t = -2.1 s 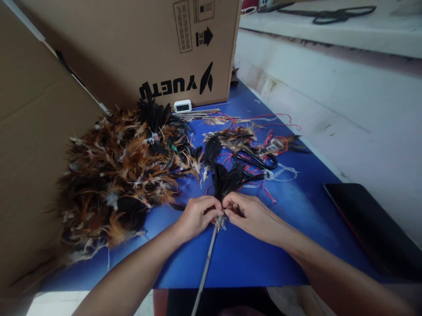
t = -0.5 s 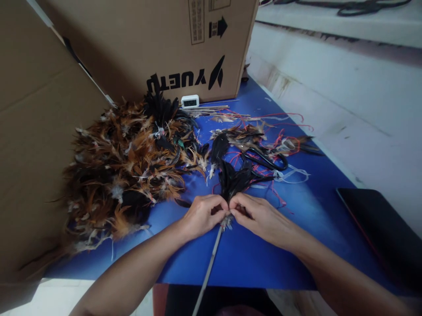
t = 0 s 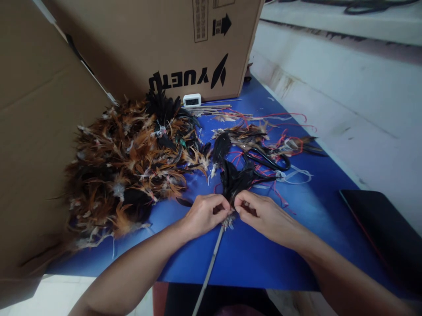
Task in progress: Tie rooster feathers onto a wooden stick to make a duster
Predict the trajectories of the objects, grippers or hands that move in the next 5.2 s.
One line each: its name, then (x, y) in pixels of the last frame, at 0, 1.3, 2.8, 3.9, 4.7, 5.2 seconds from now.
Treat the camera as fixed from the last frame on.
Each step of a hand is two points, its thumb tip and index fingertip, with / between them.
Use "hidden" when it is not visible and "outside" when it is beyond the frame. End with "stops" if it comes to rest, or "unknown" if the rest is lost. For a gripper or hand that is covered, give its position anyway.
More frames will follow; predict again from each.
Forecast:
left hand: (230, 212)/(230, 213) (232, 211)/(228, 211) (230, 210)/(223, 203) (229, 216)/(232, 220) (228, 216)/(234, 220) (225, 221)/(229, 226)
right hand: (239, 208)/(238, 212) (237, 207)/(237, 213) (236, 203)/(231, 208) (239, 204)/(230, 206) (240, 205)/(238, 208) (242, 206)/(239, 208)

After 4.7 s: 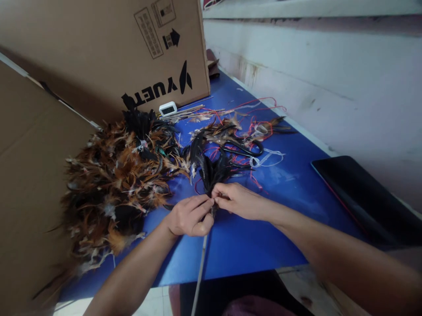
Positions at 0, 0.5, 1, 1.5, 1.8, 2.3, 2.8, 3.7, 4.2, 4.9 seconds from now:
wooden stick with black feather bunch: (212, 211) (214, 209) (213, 209) (212, 208) (213, 207) (212, 208) (208, 203) stops
left hand: (207, 212)/(213, 215) (208, 217)/(211, 222) (211, 215)/(211, 215) (211, 216)/(211, 215) (212, 216)/(210, 217) (205, 208)/(211, 204) (201, 201)/(206, 200) (203, 202)/(204, 203) (207, 197)/(206, 198) (211, 200)/(207, 199)

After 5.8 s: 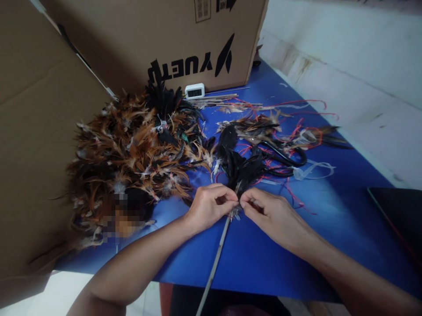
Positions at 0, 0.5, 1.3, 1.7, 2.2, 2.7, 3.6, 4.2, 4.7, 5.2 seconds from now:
right hand: (245, 204)/(245, 208) (244, 202)/(243, 208) (243, 203)/(242, 208) (243, 201)/(240, 206) (246, 199)/(237, 205) (246, 201)/(243, 208) (246, 201)/(245, 207) (245, 205)/(245, 210) (243, 207)/(241, 212) (243, 208)/(240, 216)

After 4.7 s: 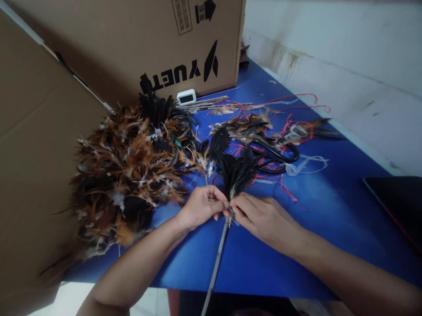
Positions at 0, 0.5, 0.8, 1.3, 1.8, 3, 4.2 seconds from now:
wooden stick with black feather bunch: (230, 213) (229, 214) (230, 214) (230, 211) (231, 213) (233, 210) (234, 205)
left hand: (236, 205)/(226, 203) (229, 207)/(225, 203) (229, 208)/(225, 203) (227, 206)/(225, 205) (230, 206)/(226, 205) (228, 203)/(232, 204) (230, 201)/(233, 205)
right hand: (237, 208)/(235, 213) (236, 209)/(235, 217) (238, 206)/(232, 212) (242, 201)/(232, 199) (237, 203)/(232, 208) (238, 194)/(227, 197) (237, 191)/(232, 198)

